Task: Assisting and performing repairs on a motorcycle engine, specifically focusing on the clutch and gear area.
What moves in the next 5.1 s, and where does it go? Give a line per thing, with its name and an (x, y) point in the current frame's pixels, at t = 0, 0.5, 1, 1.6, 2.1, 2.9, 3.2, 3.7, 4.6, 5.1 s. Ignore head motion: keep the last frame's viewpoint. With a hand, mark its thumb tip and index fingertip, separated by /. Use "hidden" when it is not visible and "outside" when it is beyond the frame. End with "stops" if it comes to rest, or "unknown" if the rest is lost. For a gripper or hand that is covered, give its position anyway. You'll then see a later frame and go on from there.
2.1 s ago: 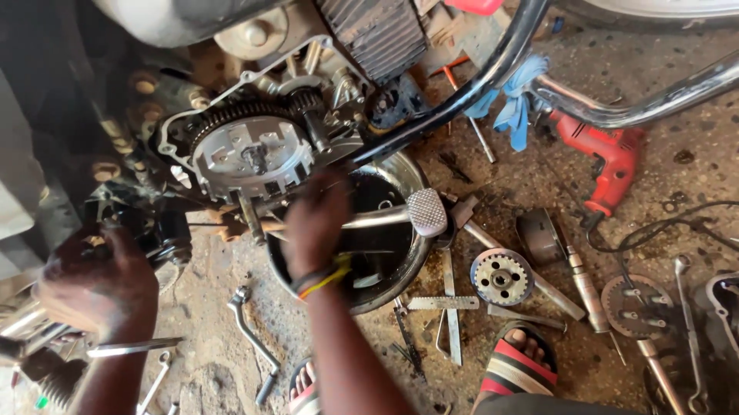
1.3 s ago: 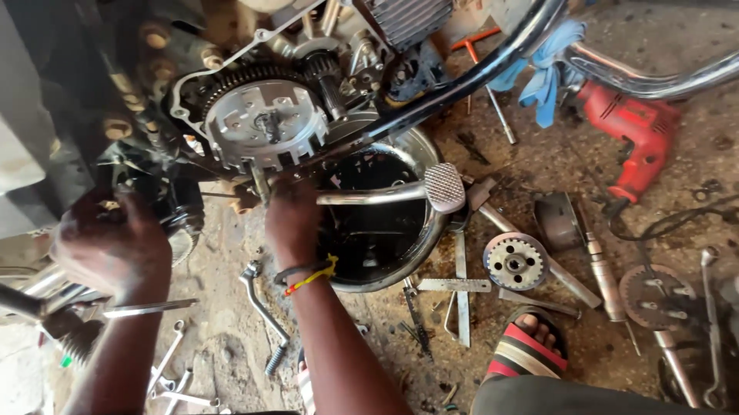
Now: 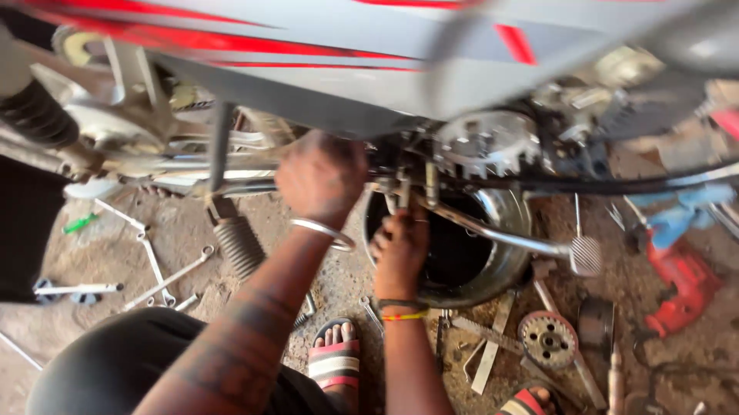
flat metal scraper blade: (404, 196) (363, 247) (400, 225) (367, 231) (418, 208) (406, 206) hidden hidden hidden (418, 164)
left hand: (354, 135)/(334, 142) (332, 129)/(320, 132) (336, 132)/(326, 139) (332, 131)/(321, 125) (328, 130)/(312, 117) (359, 133)/(338, 148) (350, 121)/(334, 142) (348, 134)/(331, 143) (360, 126)/(348, 148) (364, 127)/(352, 145)
right hand: (398, 213)/(401, 197) (362, 258)/(361, 243) (397, 234)/(395, 236) (370, 243)/(369, 243) (427, 207)/(420, 204) (445, 185)/(440, 177) (438, 185)/(430, 176) (437, 188)/(433, 176) (428, 186)/(422, 186) (413, 178)/(415, 162)

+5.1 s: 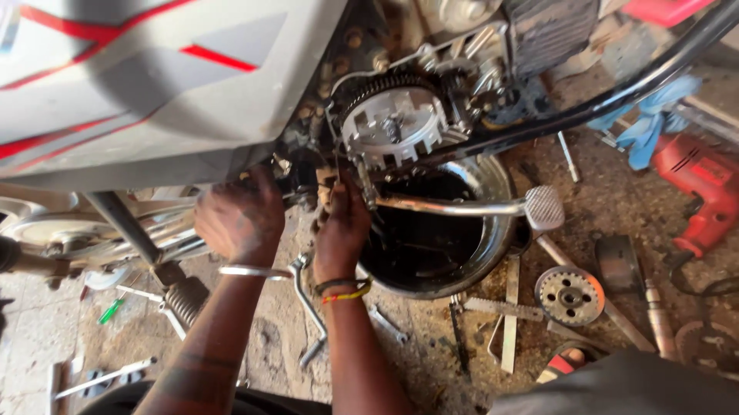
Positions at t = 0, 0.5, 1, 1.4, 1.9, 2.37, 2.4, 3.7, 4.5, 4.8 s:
flat metal scraper blade: (338, 173) (346, 176) (337, 180) (350, 183) (335, 176) (332, 174) (331, 171) (339, 177) hidden hidden
left hand: (253, 162)/(253, 182) (248, 164)/(248, 184) (254, 164)/(251, 188) (252, 164)/(250, 186) (249, 166)/(248, 188) (249, 165)/(248, 188) (248, 165)/(246, 188) (249, 171)/(246, 199) (250, 170)/(247, 189) (250, 173)/(244, 190)
right hand: (336, 189)/(337, 172) (346, 188)/(334, 193) (333, 184)/(334, 167) (349, 186)/(342, 179) (335, 185)/(333, 172) stops

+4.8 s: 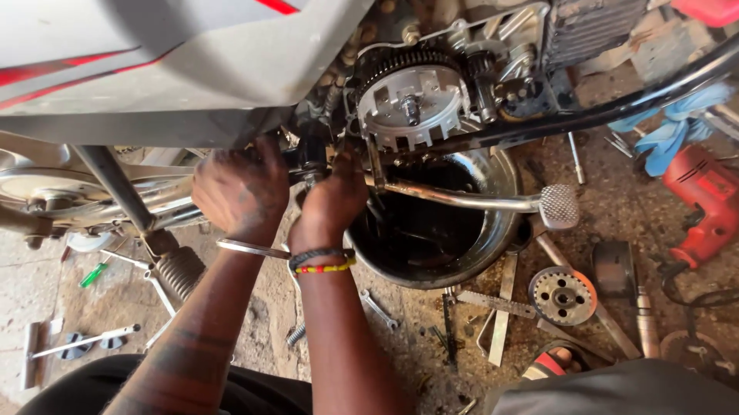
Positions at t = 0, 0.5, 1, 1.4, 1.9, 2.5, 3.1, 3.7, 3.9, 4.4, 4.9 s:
flat metal scraper blade: hidden (342, 150) (344, 167) (384, 273) (440, 306) (514, 348) (480, 335) (466, 312) stops
small grey rag: hidden hidden hidden hidden hidden (528, 286) (468, 290) (502, 282) (525, 186) (484, 114) (425, 160)
left hand: (261, 132)/(253, 151) (257, 131)/(255, 156) (253, 132)/(245, 141) (296, 176)/(307, 173) (457, 227)/(460, 223) (524, 260)/(532, 264) (473, 258)/(476, 273) (475, 250)/(476, 259) (398, 203)/(411, 205) (226, 164)/(219, 165) (232, 155)/(229, 164)
right hand: (343, 158)/(342, 141) (352, 158)/(348, 138) (360, 186)/(352, 191) (388, 290)/(382, 273) (453, 282)/(452, 268) (522, 344)/(517, 339) (490, 332)/(494, 322) (511, 279)/(526, 255) (524, 198)/(543, 173) (493, 103)/(495, 102) (429, 160)/(423, 155)

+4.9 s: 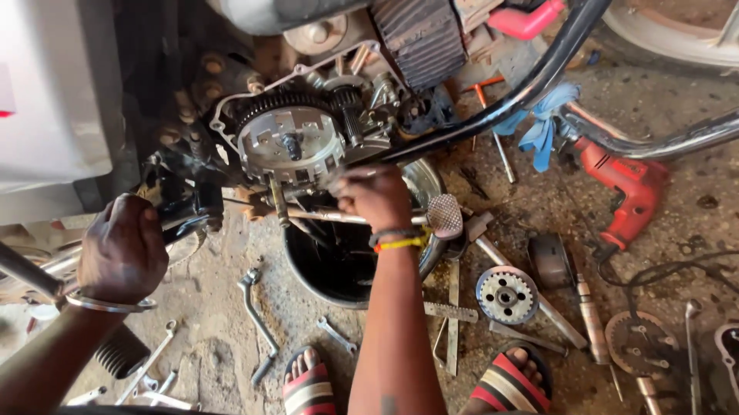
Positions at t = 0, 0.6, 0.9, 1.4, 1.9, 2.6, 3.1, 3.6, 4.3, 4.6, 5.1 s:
small grey rag: (337, 181) (390, 137) (357, 156) hidden hidden (372, 142) (304, 185) hidden hidden hidden (298, 222)
left hand: (143, 209)/(144, 218) (148, 208)/(147, 222) (143, 205)/(142, 216) (148, 205)/(148, 219) (145, 203)/(144, 216) (147, 206)/(146, 220) (151, 205)/(148, 216) (148, 210)/(144, 221) (150, 210)/(147, 211) (143, 209)/(142, 215) (141, 226)/(141, 207)
right hand: (341, 180)/(335, 176) (377, 129)/(387, 126) (353, 150)/(356, 141) (353, 158)/(359, 152) (357, 137)/(364, 126) (377, 129)/(381, 119) (310, 180)/(312, 181) (361, 154)/(370, 142) (351, 162)/(357, 167) (339, 154)/(347, 161) (304, 219)/(314, 203)

